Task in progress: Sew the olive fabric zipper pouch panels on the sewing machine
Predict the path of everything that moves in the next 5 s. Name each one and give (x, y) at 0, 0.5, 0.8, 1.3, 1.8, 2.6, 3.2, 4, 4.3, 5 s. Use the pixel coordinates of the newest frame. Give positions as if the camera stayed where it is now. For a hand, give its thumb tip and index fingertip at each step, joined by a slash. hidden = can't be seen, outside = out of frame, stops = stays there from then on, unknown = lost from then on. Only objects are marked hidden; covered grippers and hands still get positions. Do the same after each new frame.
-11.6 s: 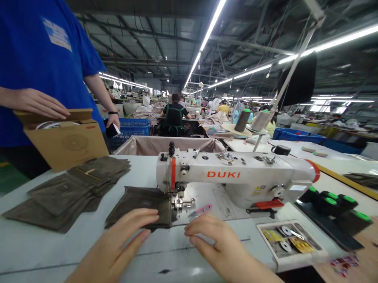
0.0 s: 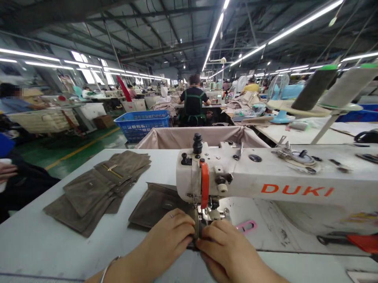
olive fabric zipper pouch panel: (158, 208) (162, 208) (162, 204) (163, 194) (164, 190) (147, 229) (158, 270) (173, 238) (169, 255) (170, 258)
left hand: (190, 233)/(197, 236) (194, 239)/(198, 245) (194, 235)/(198, 239) (192, 218)/(197, 221) (190, 211)/(197, 213) (192, 223)/(198, 220) (181, 224)/(192, 227) (186, 275)/(201, 247) outside outside
right hand: (206, 251)/(196, 250) (210, 250)/(194, 246) (209, 245)/(192, 238) (208, 233)/(195, 222) (208, 233)/(196, 222) (209, 237)/(195, 229) (208, 250)/(189, 233) (211, 272)/(195, 261) outside outside

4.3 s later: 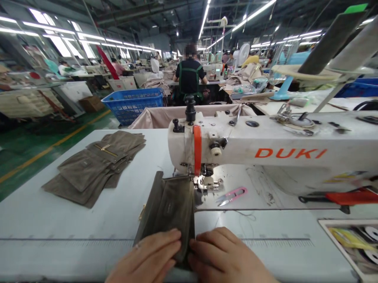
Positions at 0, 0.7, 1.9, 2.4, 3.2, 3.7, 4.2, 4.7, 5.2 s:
olive fabric zipper pouch panel: (168, 218) (169, 222) (169, 222) (170, 205) (171, 183) (171, 168) (171, 158) stops
left hand: (168, 259)/(182, 247) (186, 268)/(197, 265) (186, 270)/(195, 271) unknown
right hand: (195, 260)/(192, 261) outside (203, 272)/(195, 275) unknown

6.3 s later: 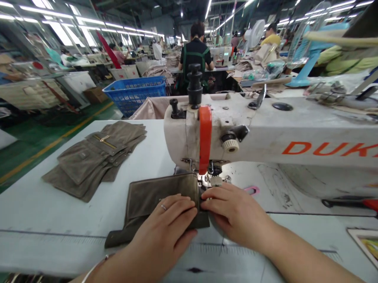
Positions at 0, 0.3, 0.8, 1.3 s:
olive fabric zipper pouch panel: (157, 206) (158, 204) (159, 186) (157, 173)
left hand: (195, 227)/(200, 212) (194, 228)/(202, 215) (192, 211)/(200, 200) (191, 194)/(196, 186)
right hand: (213, 209)/(199, 211) (211, 210)/(198, 210) (212, 207)/(197, 198) (215, 192)/(207, 193)

